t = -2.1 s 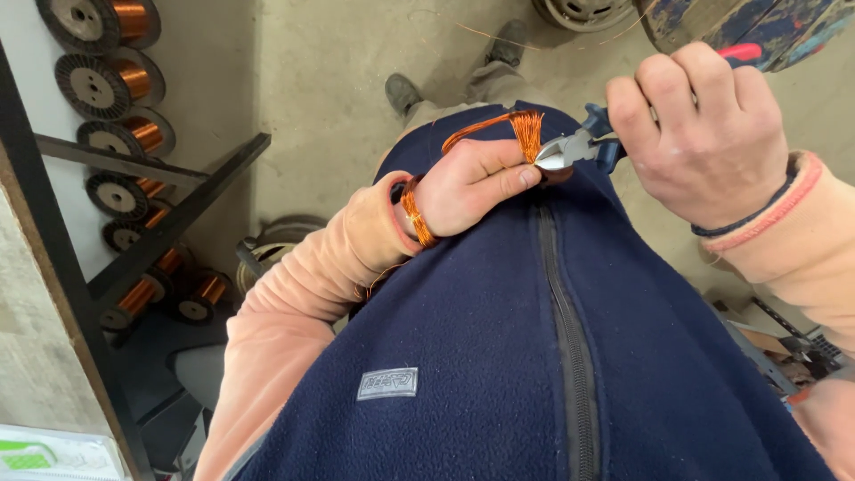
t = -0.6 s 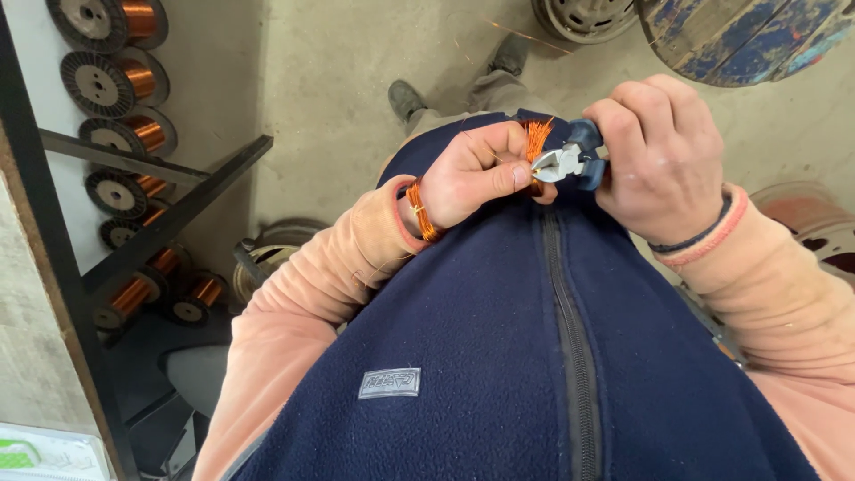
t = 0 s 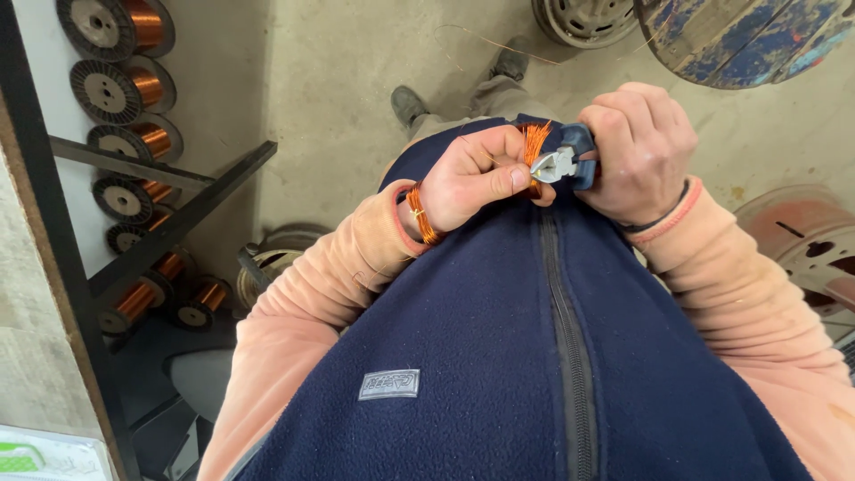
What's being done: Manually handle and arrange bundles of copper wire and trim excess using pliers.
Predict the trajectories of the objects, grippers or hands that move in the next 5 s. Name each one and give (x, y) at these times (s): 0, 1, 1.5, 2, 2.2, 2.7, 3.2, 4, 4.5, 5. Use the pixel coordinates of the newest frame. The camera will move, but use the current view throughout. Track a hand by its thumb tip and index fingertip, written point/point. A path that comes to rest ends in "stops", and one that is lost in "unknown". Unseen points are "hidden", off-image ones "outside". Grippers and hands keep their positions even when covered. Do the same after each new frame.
copper wire coil: (533, 143) (553, 159) (555, 158) (551, 140) (541, 144) (440, 79) (458, 101) (349, 86) (371, 110) (365, 117)
red and blue cutting pliers: (572, 160) (741, 131) (734, 110) (827, 82) outside (825, 10) (802, 57) stops
left hand: (522, 173)/(532, 170) (536, 188)/(563, 177) (540, 186)/(557, 179) (531, 198)/(569, 126) (531, 188)/(571, 129) (457, 131)/(461, 50) (459, 153)/(482, 70) (372, 141)/(384, 76) (377, 153)/(410, 115) (370, 144)/(392, 94)
right hand: (573, 133)/(589, 117) (671, 150)/(699, 119) (695, 134)/(702, 104) (794, 110)/(818, 97) (816, 83)/(843, 73) (797, 28)/(822, 9) (477, 109)/(456, 117) (602, 214)/(582, 179) (477, 165)/(481, 104) (403, 159)/(397, 130)

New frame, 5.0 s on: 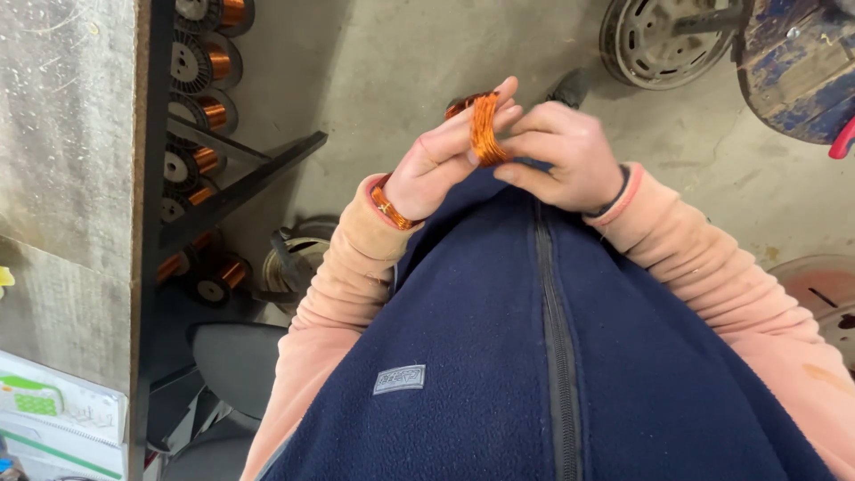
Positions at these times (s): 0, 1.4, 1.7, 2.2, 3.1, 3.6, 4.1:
copper wire coil: (482, 127) (436, 205) (440, 203) (437, 200) (403, 130) (393, 118) outside
left hand: (481, 152)/(513, 110) (454, 264)/(475, 232) (448, 263)/(478, 224) (437, 254)/(474, 207) (418, 138)/(430, 58) (363, 128)/(378, 26) (301, 11)/outside
right hand: (502, 171)/(504, 143) (515, 177)/(510, 178) (504, 196)/(500, 201) (557, 156)/(563, 133) (537, 212)/(538, 206) (655, 187)/(667, 197) (682, 261)/(685, 270)

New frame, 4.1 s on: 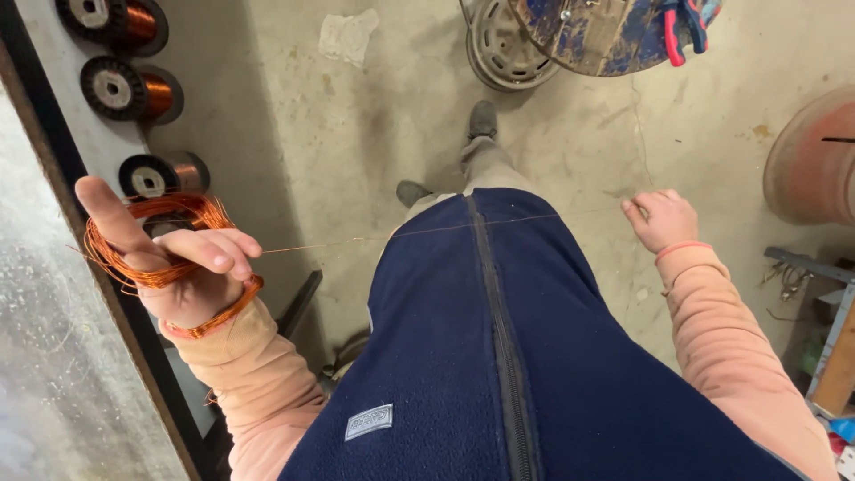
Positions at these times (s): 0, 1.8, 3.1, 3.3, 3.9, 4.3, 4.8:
copper wire coil: (154, 243) (236, 296) outside outside outside outside outside
left hand: (128, 275)/(102, 201) (236, 316)/(208, 302) outside outside outside outside outside

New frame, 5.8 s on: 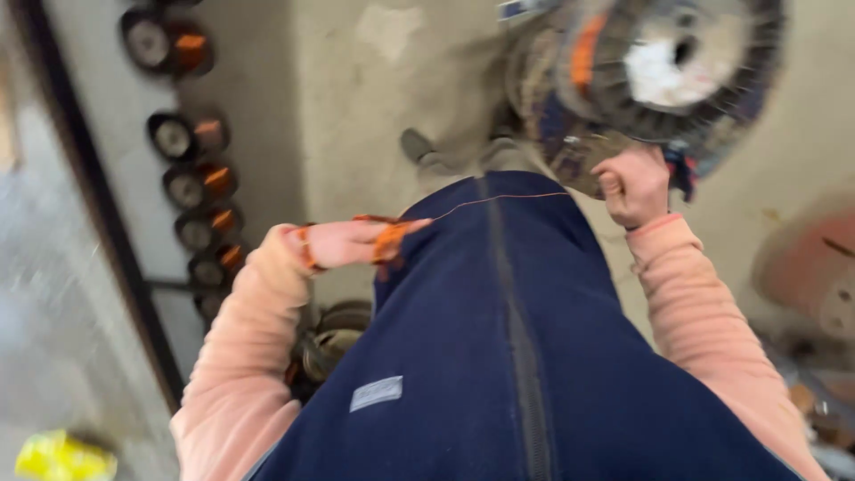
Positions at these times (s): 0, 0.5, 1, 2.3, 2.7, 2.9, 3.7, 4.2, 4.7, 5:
copper wire coil: (387, 239) (484, 125) (487, 186) (351, 167) (388, 194) (422, 178) (408, 206) (404, 96) (340, 129) (287, 97)
left hand: (390, 254)/(425, 221) (496, 128)/(484, 34) (494, 207)/(517, 147) (355, 163)/(310, 104) (392, 198)/(416, 181) (426, 194)/(471, 194) (412, 203)/(442, 177) (422, 109)/(419, 44) (331, 129)/(346, 61) (275, 85)/(238, 35)
right hand: (598, 169)/(600, 173) (800, 46)/(774, 62) outside (526, 8)/(542, 32) (569, 182)/(569, 168) (716, 133)/(685, 128) (491, 81)/(507, 88) (710, 78)/(677, 86) unknown

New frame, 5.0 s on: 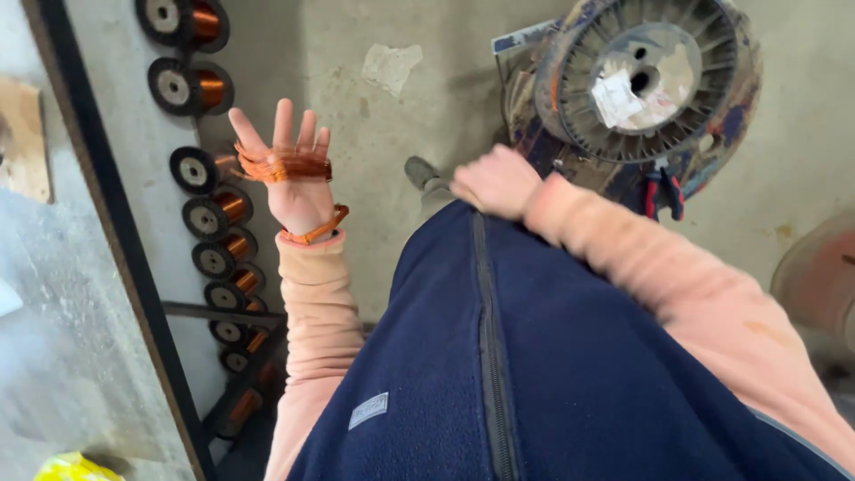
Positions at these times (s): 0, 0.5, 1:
copper wire coil: (283, 166) (419, 212) (306, 221)
left hand: (270, 159)/(234, 115) (427, 230)/(484, 213) (302, 226)/(331, 166)
right hand: (464, 185)/(475, 185) (751, 50)/(716, 55) (393, 40)/(419, 44)

